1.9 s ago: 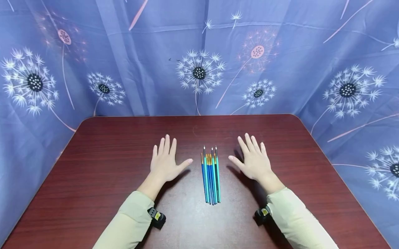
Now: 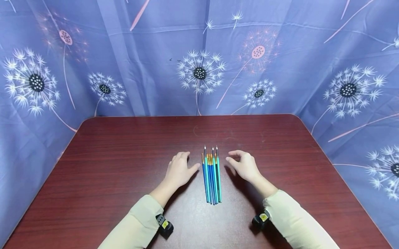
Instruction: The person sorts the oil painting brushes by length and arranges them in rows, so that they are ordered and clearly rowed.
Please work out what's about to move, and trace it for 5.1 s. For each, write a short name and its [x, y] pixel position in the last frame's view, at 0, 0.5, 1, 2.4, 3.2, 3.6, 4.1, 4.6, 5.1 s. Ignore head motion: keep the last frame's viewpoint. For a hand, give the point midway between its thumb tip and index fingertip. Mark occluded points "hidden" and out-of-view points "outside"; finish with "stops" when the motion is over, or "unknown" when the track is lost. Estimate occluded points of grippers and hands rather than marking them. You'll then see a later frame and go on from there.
teal-handled paintbrush: [219, 174] [219, 174] [219, 174] [223, 174] [226, 172] [226, 170] [227, 166] [227, 161] [228, 156]
left hand: [196, 158] [203, 163] [206, 168] [205, 171] stops
right hand: [230, 156] [225, 161] [223, 163] [225, 169] [226, 170] [228, 169] [230, 164] [230, 159] [230, 153]

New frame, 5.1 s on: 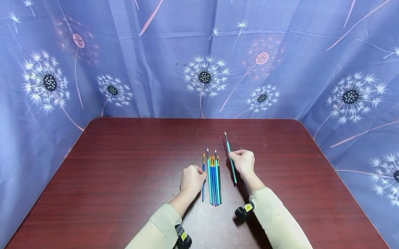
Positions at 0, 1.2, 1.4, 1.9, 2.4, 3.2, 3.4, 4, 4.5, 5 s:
teal-handled paintbrush: [231, 158] [229, 150] [229, 148] [228, 143] [228, 139] stops
right hand: [233, 155] [231, 147] [231, 145] [230, 139] [230, 136] stops

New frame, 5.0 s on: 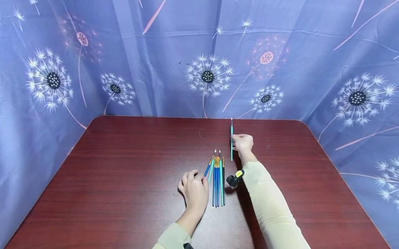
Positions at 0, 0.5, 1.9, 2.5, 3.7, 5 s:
blue-handled paintbrush: [204, 178] [202, 177] [196, 171] [196, 170] [196, 171] [191, 174]
left hand: [207, 178] [206, 176] [198, 172] [197, 173] [197, 173] [191, 174]
right hand: [234, 136] [234, 135] [236, 135] [236, 135] [236, 135] [232, 152]

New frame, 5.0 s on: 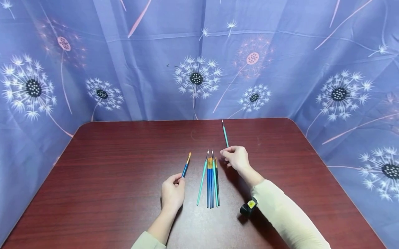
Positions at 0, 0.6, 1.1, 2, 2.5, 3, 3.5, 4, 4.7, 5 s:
blue-handled paintbrush: [183, 176] [178, 178] [175, 183] [170, 188] [170, 192] stops
left hand: [184, 177] [179, 179] [177, 182] [174, 188] [174, 193] [172, 197] stops
right hand: [223, 152] [221, 164] [221, 169] [222, 172] [221, 173] [221, 173] [220, 174] [220, 174] [222, 175] [222, 177]

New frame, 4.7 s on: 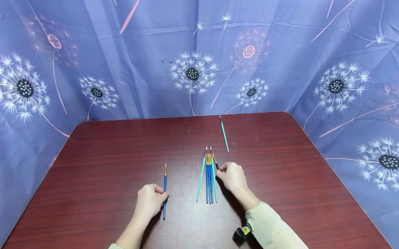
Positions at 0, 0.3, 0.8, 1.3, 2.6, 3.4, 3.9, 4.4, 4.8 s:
black-handled paintbrush: [221, 176] [222, 176] [222, 176] [219, 177] [200, 178] [185, 182] [179, 182] [176, 183] [176, 183]
right hand: [220, 171] [220, 173] [221, 173] [219, 173] [200, 175] [185, 178] [180, 178] [176, 178] [176, 179]

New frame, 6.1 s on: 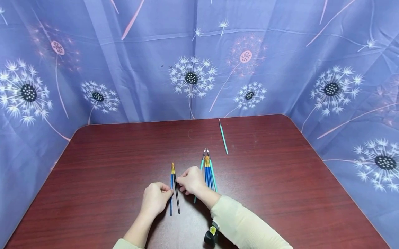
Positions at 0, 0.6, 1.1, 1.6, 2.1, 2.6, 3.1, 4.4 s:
left hand: [174, 191] [174, 191] [175, 191] [176, 191] [176, 190] [177, 189] [177, 188] [204, 184]
right hand: [179, 181] [176, 182] [178, 180] [184, 178] [191, 176] [197, 174] [206, 172] [215, 167]

